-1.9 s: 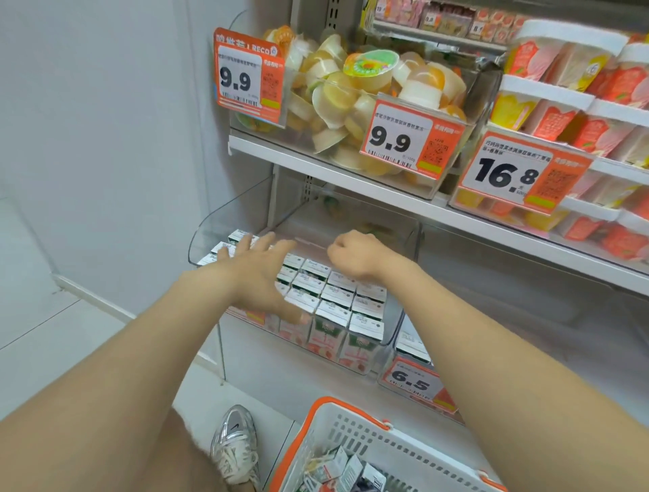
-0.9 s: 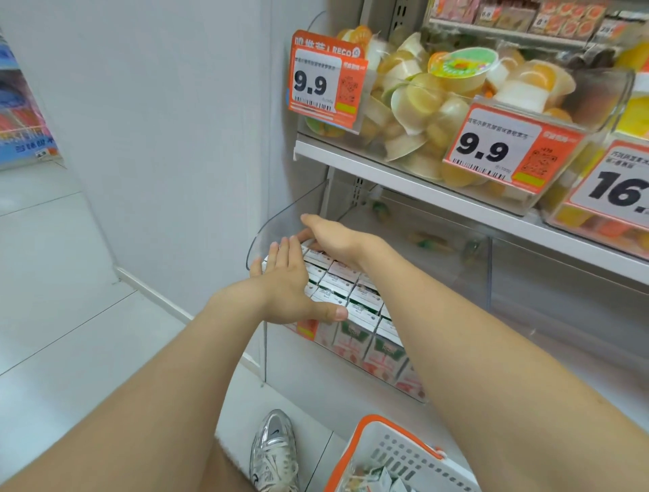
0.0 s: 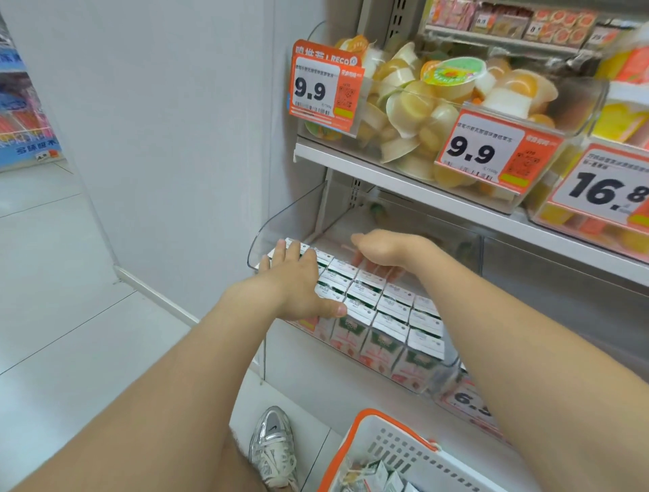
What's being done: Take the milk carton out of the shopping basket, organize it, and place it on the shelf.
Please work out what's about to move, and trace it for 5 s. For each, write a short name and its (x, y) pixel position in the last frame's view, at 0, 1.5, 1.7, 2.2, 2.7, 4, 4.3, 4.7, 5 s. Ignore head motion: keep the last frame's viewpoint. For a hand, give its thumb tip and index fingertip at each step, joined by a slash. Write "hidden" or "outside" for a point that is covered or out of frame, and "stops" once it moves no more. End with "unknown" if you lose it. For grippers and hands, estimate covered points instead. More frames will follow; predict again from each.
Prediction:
pink peach drink carton: hidden hidden hidden outside outside (303, 238) stops
pink peach drink carton: hidden hidden hidden outside (440, 453) (286, 240) (310, 230) (354, 227) (324, 248)
left hand: (346, 307)/(310, 248) outside outside outside (450, 465)/(476, 432) (283, 211)/(266, 239) (292, 203)/(296, 237) (311, 278)/(305, 260) (316, 291)/(305, 261)
right hand: (355, 237)/(358, 270) outside outside outside (533, 470)/(535, 443) (323, 221)/(308, 219) (319, 248)/(322, 227) (359, 231)/(360, 221) (326, 243)/(332, 249)

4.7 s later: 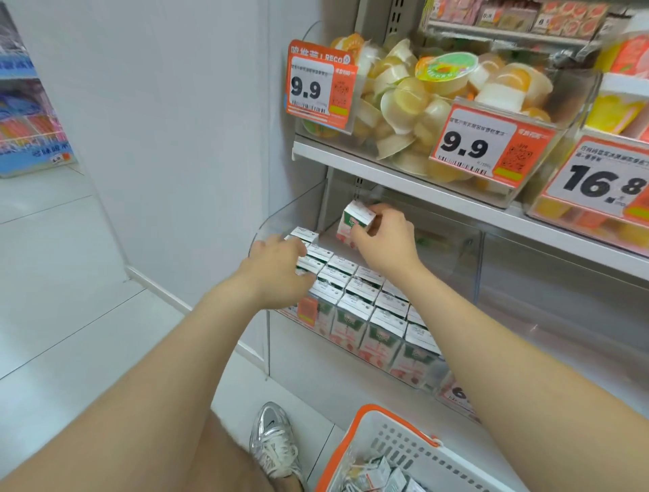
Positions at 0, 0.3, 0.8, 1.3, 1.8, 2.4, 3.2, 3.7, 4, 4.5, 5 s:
pink peach drink carton: (355, 223) (326, 245) stops
pink peach drink carton: hidden hidden hidden hidden hidden hidden (401, 488) (422, 452) (497, 429) (611, 421) outside
purple grape drink carton: hidden hidden hidden hidden hidden hidden outside outside (604, 491) outside outside
left hand: (311, 274)/(306, 256) (317, 287)/(306, 257) (318, 284)/(292, 265) (397, 410)/(390, 395) outside outside (398, 463)/(384, 482) (447, 428)/(444, 441) (504, 464)/(492, 410) outside/(629, 372) outside
right hand: (360, 227)/(361, 218) (327, 240)/(333, 246) (332, 230)/(333, 247) (438, 418)/(422, 417) outside outside outside/(425, 475) outside/(487, 465) (592, 478)/(599, 442) outside outside

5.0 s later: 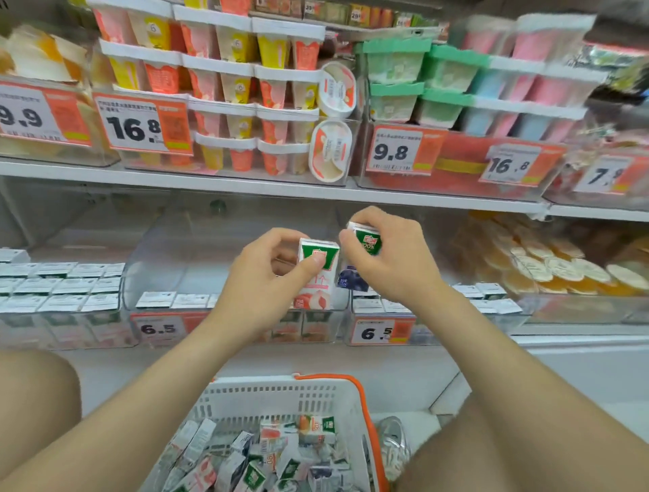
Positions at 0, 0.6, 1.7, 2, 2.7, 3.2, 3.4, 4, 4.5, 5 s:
pink peach drink carton: (316, 275) (314, 279) (88, 243) (25, 222) (28, 257) stops
purple grape drink carton: (360, 258) (362, 290) hidden hidden hidden hidden hidden hidden hidden hidden
left hand: (320, 254)/(311, 242) (313, 271)/(305, 257) (43, 226)/(58, 235) outside outside (88, 395)/(92, 387) (135, 467)/(138, 452) outside outside outside/(186, 491)
right hand: (344, 230)/(349, 230) (356, 272)/(361, 285) (90, 235)/(106, 225) (23, 228)/(28, 213) (33, 245)/(48, 257) (100, 400)/(120, 399) (177, 447)/(185, 456) outside (249, 474)/(221, 453) (239, 412)/(236, 423)

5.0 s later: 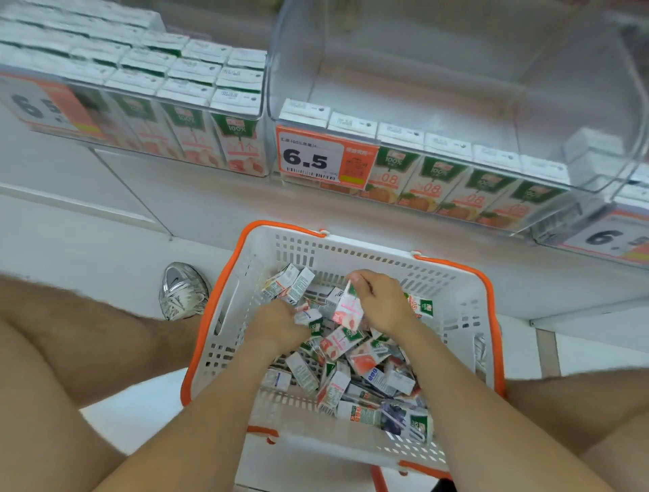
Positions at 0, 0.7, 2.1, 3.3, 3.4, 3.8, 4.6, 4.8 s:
pink peach drink carton: (351, 304) (296, 222) hidden hidden hidden hidden (179, 29) (179, 29)
purple grape drink carton: (307, 319) (217, 179) outside outside outside outside (648, 155) (648, 155)
left hand: (300, 332)/(295, 325) (233, 173)/(249, 164) outside (618, 85)/(648, 81) outside outside/(633, 185) (498, 278)/(469, 287) (397, 331)/(399, 340)
right hand: (355, 276)/(348, 284) (305, 178)/(302, 159) outside outside outside outside (561, 290)/(551, 302) (474, 347)/(487, 355)

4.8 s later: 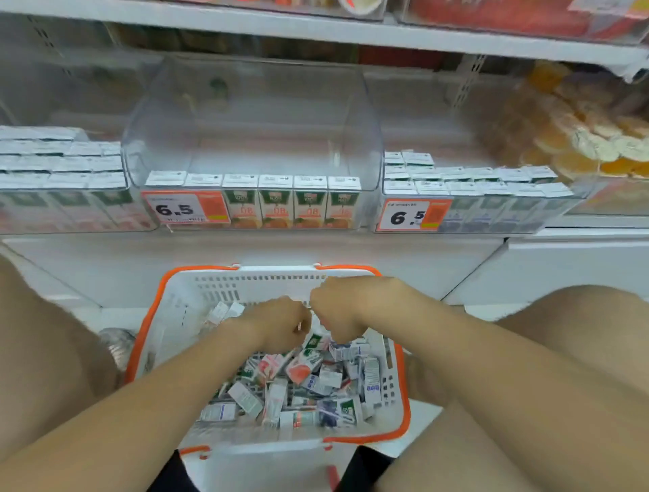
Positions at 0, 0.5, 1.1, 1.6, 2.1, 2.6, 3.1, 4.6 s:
pink peach drink carton: hidden hidden (275, 384) (254, 338) (186, 251) outside (95, 132) (84, 130)
pink peach drink carton: hidden hidden (312, 340) (300, 314) (237, 251) (93, 92) (99, 100) (118, 131)
left hand: (298, 328)/(301, 335) (276, 379)/(282, 378) (272, 390)/(265, 381) (255, 313)/(262, 307) (191, 221)/(208, 218) (4, 77)/outside (79, 129)/(110, 125) (215, 320)/(223, 327)
right hand: (343, 318)/(342, 319) (353, 336)/(349, 342) (330, 332)/(309, 320) (288, 293)/(290, 291) (227, 216)/(211, 214) (101, 88)/(99, 48) (99, 95)/(83, 68) (303, 294)/(291, 294)

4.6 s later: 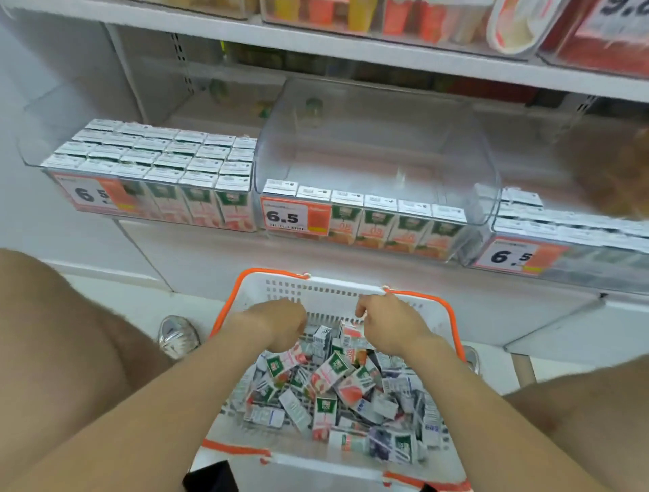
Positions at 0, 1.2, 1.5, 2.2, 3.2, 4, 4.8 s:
orange drink carton: hidden (386, 337) (381, 332) (381, 292) (277, 171) (261, 165) (261, 165)
pink peach drink carton: hidden (357, 337) (356, 328) (333, 288) (243, 102) (152, 92) (103, 110)
left hand: (289, 328)/(294, 335) (335, 350)/(347, 330) (347, 331)/(346, 321) (330, 273)/(336, 274) (230, 74)/(238, 71) (131, 77)/(143, 74) (130, 162)/(105, 126)
right hand: (378, 317)/(363, 314) (385, 343)/(394, 342) (383, 335)/(392, 316) (377, 273)/(364, 262) (289, 163)/(280, 162) (151, 89)/(157, 79) (112, 111)/(112, 107)

